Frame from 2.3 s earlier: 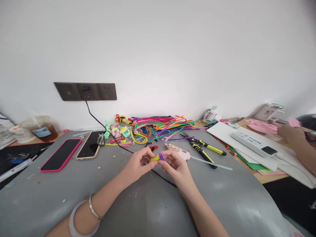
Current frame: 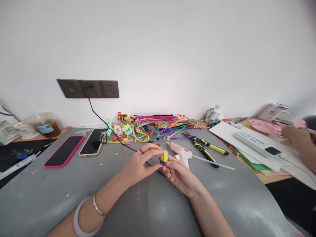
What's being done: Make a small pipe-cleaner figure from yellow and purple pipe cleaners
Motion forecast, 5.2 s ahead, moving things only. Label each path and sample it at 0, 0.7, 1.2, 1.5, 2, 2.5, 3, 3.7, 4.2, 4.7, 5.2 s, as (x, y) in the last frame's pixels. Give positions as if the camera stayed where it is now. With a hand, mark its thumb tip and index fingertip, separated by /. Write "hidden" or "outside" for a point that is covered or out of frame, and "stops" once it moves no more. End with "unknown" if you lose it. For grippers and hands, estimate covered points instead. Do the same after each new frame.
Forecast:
yellow and purple pipe-cleaner figure: (164, 159) (164, 160) (162, 154) (158, 151) (161, 153) (157, 152) stops
left hand: (160, 164)/(165, 153) (162, 167)/(165, 159) (159, 157)/(157, 157) (156, 150)/(151, 153) (161, 155)/(160, 153) (158, 154)/(155, 146) (159, 156)/(157, 148) (158, 155)/(154, 152) (157, 156)/(158, 149) (156, 155)/(160, 146) (156, 156)/(159, 150)
right hand: (164, 162)/(163, 161) (166, 165)/(164, 169) (163, 160)/(162, 168) (165, 159)/(164, 153) (161, 155)/(161, 152) (157, 158)/(161, 152) (161, 153)/(160, 155) (161, 153)/(166, 160) (161, 155)/(166, 162) (161, 158)/(167, 164) (160, 158)/(167, 164)

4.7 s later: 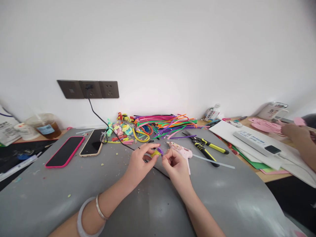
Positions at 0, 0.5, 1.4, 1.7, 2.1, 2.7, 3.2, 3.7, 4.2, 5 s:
yellow and purple pipe-cleaner figure: (157, 152) (157, 153) (154, 149) stops
pink hot glue gun: (184, 152) (184, 152) (184, 153) (184, 153) (197, 153) (204, 159) (188, 166) (178, 167) (179, 167) (193, 158)
left hand: (157, 155)/(160, 146) (156, 155)/(159, 150) (155, 149)/(153, 146) stops
right hand: (161, 157)/(168, 163) (161, 157)/(167, 163) (182, 163)/(180, 164) (180, 166)/(177, 166) (191, 167)/(189, 167) (193, 171)/(187, 168) (185, 174)/(170, 169) (174, 174)/(166, 176) (173, 174)/(166, 177) (192, 162)/(178, 158)

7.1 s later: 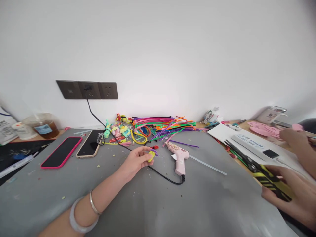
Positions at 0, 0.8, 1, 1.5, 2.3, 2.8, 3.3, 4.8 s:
yellow and purple pipe-cleaner figure: (153, 155) (154, 161) (154, 163) (155, 169) (153, 160) (154, 164) (154, 164) (150, 153)
left hand: (155, 154)/(152, 152) (155, 162)/(155, 157) (155, 164)/(156, 158) (155, 170)/(157, 166) (153, 162)/(154, 156) (154, 167)/(156, 159) (154, 166)/(156, 159) (152, 154)/(151, 149)

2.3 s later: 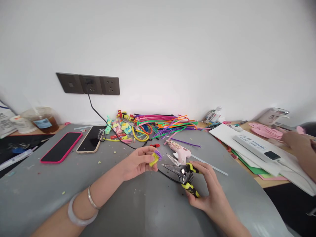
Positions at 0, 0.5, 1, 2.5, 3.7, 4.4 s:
yellow and purple pipe-cleaner figure: (156, 158) (157, 162) (157, 161) (153, 151) (157, 160) (157, 163)
black and yellow wire-stripper pliers: (187, 176) (184, 176) (184, 176) (185, 176) (209, 150) (209, 150)
left hand: (156, 160)/(157, 154) (157, 165)/(158, 157) (157, 164)/(158, 157) (155, 151)/(153, 147) (162, 160)/(158, 157) (162, 164)/(160, 161)
right hand: (190, 185)/(189, 164) (187, 186)/(187, 165) (187, 186)/(188, 166) (188, 186)/(187, 166) (170, 161)/(168, 164) (166, 162)/(165, 168)

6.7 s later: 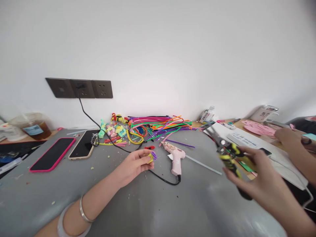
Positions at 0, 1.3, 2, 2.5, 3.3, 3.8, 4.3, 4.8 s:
yellow and purple pipe-cleaner figure: (152, 156) (153, 163) (152, 162) stops
black and yellow wire-stripper pliers: (229, 154) (179, 178) (178, 177) stops
right hand: (223, 164)/(234, 148) (186, 190)/(186, 169) (184, 188)/(184, 169) (183, 189)/(185, 169) (183, 190)/(182, 170) (183, 191)/(181, 171) stops

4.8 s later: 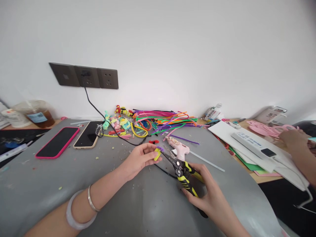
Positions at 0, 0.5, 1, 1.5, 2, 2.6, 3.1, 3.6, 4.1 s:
yellow and purple pipe-cleaner figure: (158, 153) (157, 152) (149, 142) (148, 140) (148, 141) (154, 147) (155, 149) (155, 151) (156, 152)
black and yellow wire-stripper pliers: (183, 170) (185, 170) (186, 171) (183, 172) (193, 180) (181, 167) (179, 169) stops
left hand: (162, 152)/(157, 150) (160, 151)/(157, 148) (151, 142)/(146, 138) (148, 139)/(141, 136) (150, 141)/(144, 139) (155, 145)/(151, 146) (157, 146)/(153, 147) (158, 148)/(154, 149) (158, 150)/(154, 151)
right hand: (187, 185)/(185, 167) (188, 184)/(189, 166) (190, 184)/(190, 167) (192, 187)/(185, 168) (208, 199)/(197, 177) (182, 182)/(184, 162) (180, 184)/(181, 164) (179, 182)/(181, 163) (181, 183)/(181, 164)

